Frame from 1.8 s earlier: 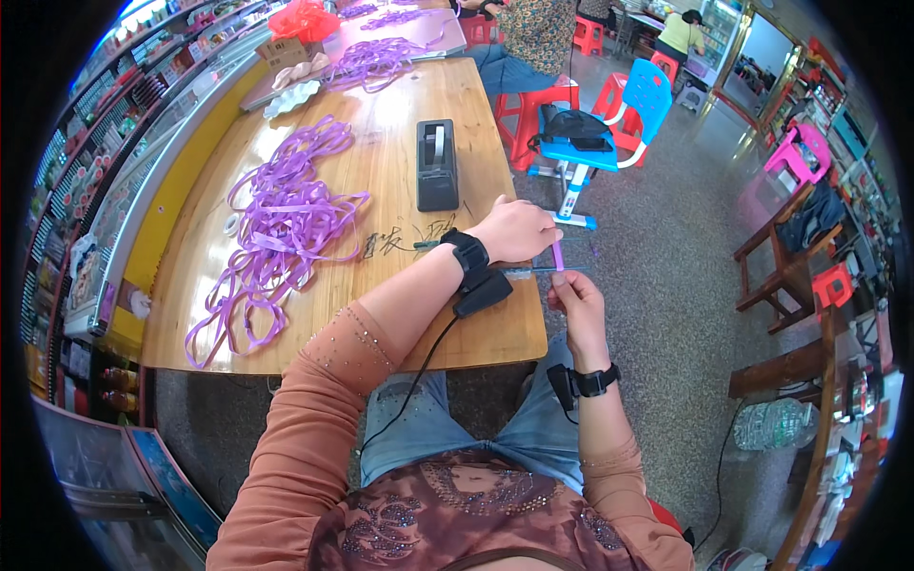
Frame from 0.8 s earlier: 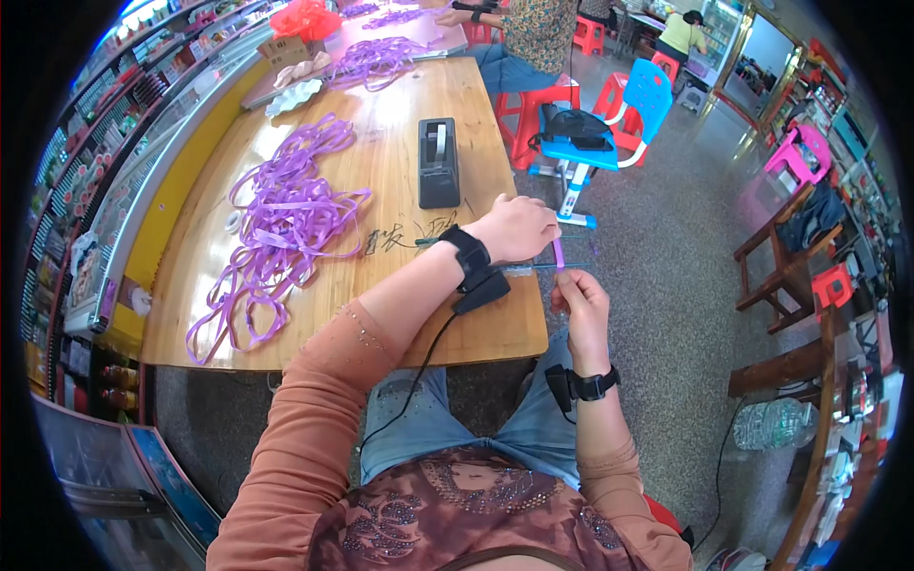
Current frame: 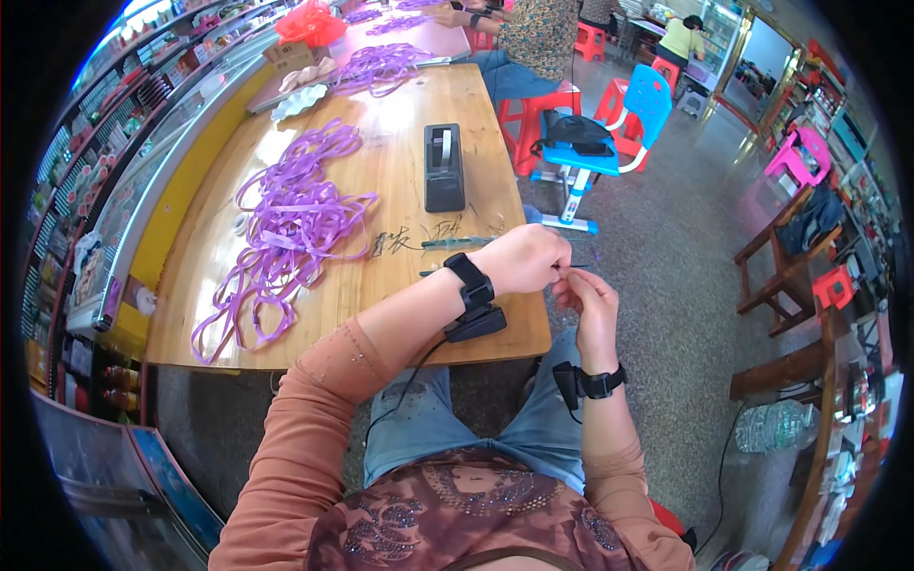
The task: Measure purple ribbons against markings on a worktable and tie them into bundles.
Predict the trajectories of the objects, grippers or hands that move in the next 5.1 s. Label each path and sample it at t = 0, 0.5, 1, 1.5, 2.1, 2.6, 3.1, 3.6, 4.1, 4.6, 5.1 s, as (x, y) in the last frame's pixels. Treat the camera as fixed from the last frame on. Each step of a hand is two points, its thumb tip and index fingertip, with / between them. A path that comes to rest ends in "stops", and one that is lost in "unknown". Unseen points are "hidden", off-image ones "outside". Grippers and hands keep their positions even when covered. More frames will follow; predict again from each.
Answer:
piece of clear tape: hidden hidden hidden hidden (452, 147) (457, 166) (461, 184) (519, 194) (567, 244) hidden hidden
left hand: (555, 274)/(559, 267) (560, 262)/(559, 265) (575, 258)/(575, 256) (576, 258)/(576, 257) (573, 255)/(581, 253) (580, 264)/(598, 253) (583, 277)/(600, 246) (567, 268)/(566, 266) (553, 274)/(553, 275) stops
right hand: (573, 276)/(560, 272) (592, 220)/(579, 219) (459, 159)/(470, 170) (454, 158)/(464, 167) (455, 151)/(462, 161) (457, 174)/(465, 180) (461, 196)/(470, 206) (515, 166)/(523, 181) (571, 242)/(575, 250) (560, 248)/(566, 247) (562, 251)/(575, 245)

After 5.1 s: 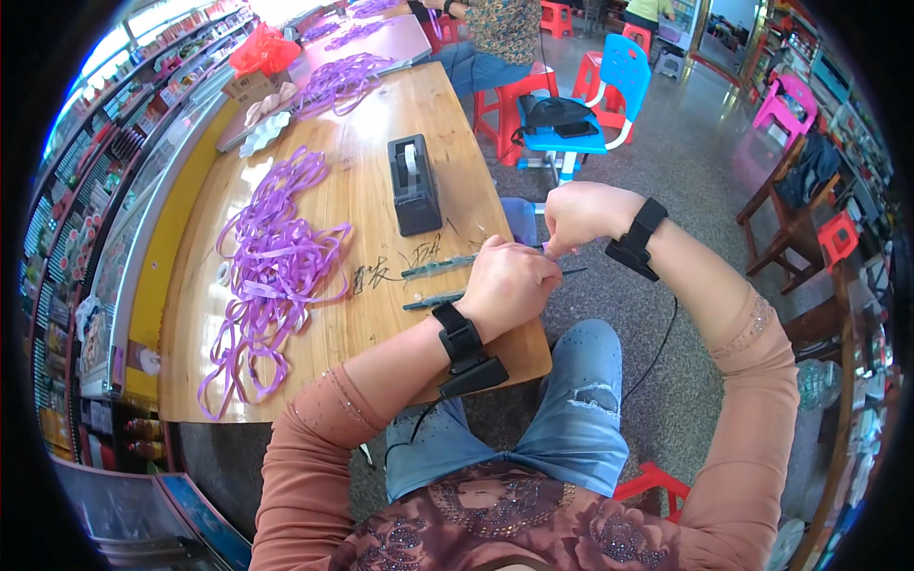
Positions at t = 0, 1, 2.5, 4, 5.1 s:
right hand: (555, 255)/(569, 246) (551, 261)/(547, 253) (551, 264)/(534, 256) (568, 250)/(558, 258) (560, 247)/(555, 259)

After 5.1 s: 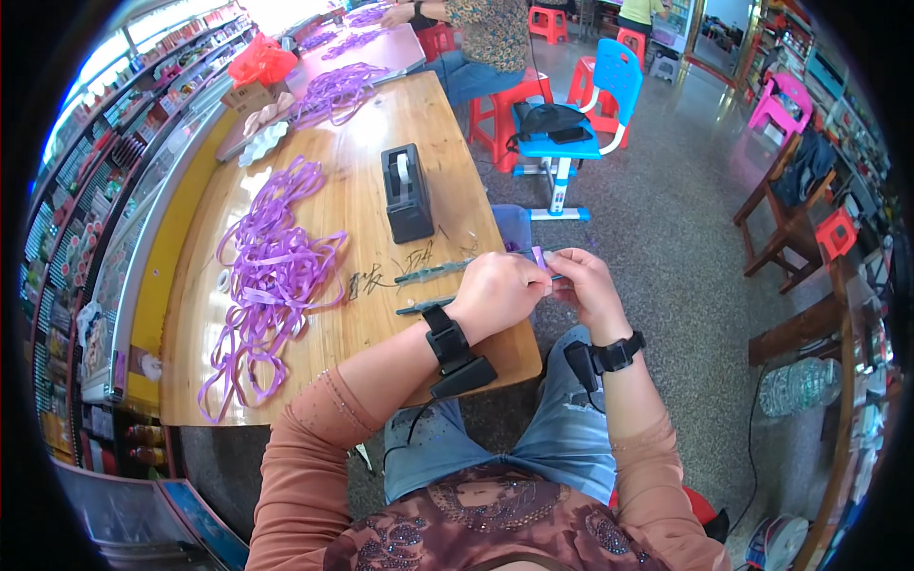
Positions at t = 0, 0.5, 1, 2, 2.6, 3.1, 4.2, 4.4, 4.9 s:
folded purple ribbon bundle: (540, 260) (539, 255) (587, 280) (567, 300) (591, 327) (576, 366) (544, 378) stops
left hand: (543, 288)/(544, 285) (544, 286)/(546, 286) (558, 255)/(564, 249) (566, 290)/(566, 291) (577, 327)/(577, 315) outside (462, 398)/(464, 389) stops
right hand: (551, 252)/(547, 264) (539, 251)/(540, 276) (591, 262)/(577, 278) (572, 308)/(561, 311) (600, 341)/(589, 347) (584, 375)/(576, 382) (551, 385)/(546, 391) stops

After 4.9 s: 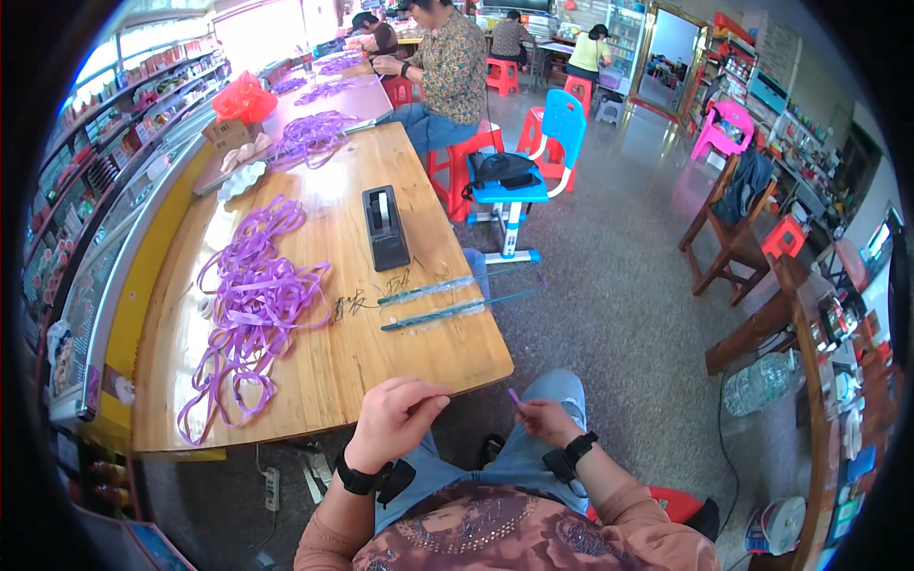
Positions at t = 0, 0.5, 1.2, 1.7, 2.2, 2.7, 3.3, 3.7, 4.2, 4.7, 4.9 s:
folded purple ribbon bundle: (514, 398) (518, 376) hidden hidden hidden hidden hidden hidden hidden hidden hidden
long purple ribbon loop: hidden hidden hidden hidden hidden (319, 304) (470, 390) (574, 334) (561, 310) (534, 348) (532, 322)
left hand: (443, 404)/(444, 396) (442, 396)/(443, 389) (440, 391)/(440, 386) (408, 405)/(409, 396) (330, 393)/(323, 382) (335, 396)/(329, 385) (469, 370)/(479, 349) (540, 302)/(539, 318) (502, 260)/(507, 283) (531, 321)/(529, 338) (522, 308)/(526, 313)
right hand: (522, 405)/(517, 411) (524, 384)/(522, 389) (494, 386)/(481, 386) (516, 417)/(494, 402) (341, 344)/(316, 321) (330, 257)/(333, 258) (489, 337)/(492, 336) (595, 320)/(596, 327) (625, 306)/(619, 313) (538, 318)/(531, 322) (556, 297)/(556, 300)

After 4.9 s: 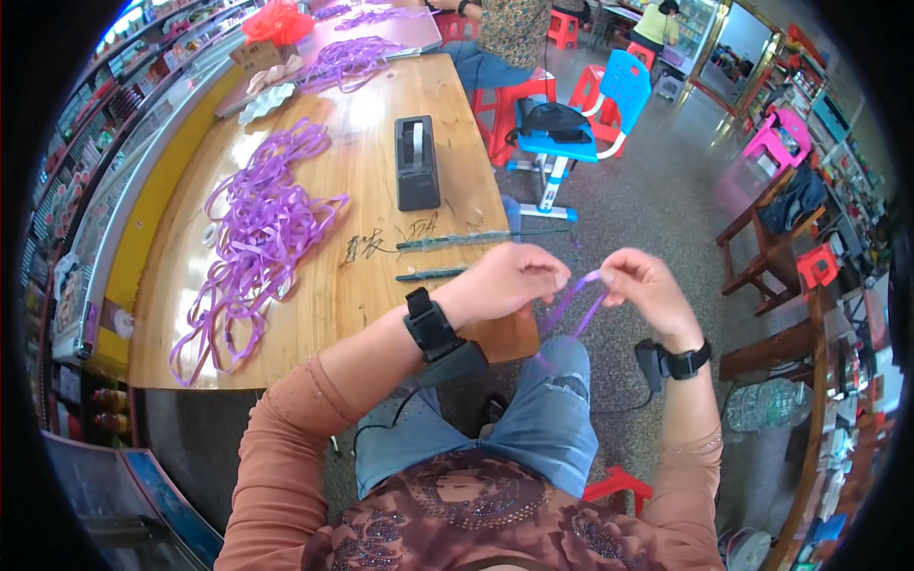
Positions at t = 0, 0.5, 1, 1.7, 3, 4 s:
long purple ribbon loop: (571, 297) (552, 244) (536, 244) (532, 245) (552, 332) (560, 323)
left hand: (565, 280)/(567, 285) (535, 240)/(534, 235) (522, 246)/(541, 229) (517, 243)/(536, 228) (520, 237)/(537, 223) (549, 327)/(554, 327)
right hand: (604, 275)/(602, 277) (572, 230)/(574, 228) (544, 223)/(540, 225) (539, 263)/(536, 245) (554, 430)/(551, 423) (572, 417)/(563, 413)

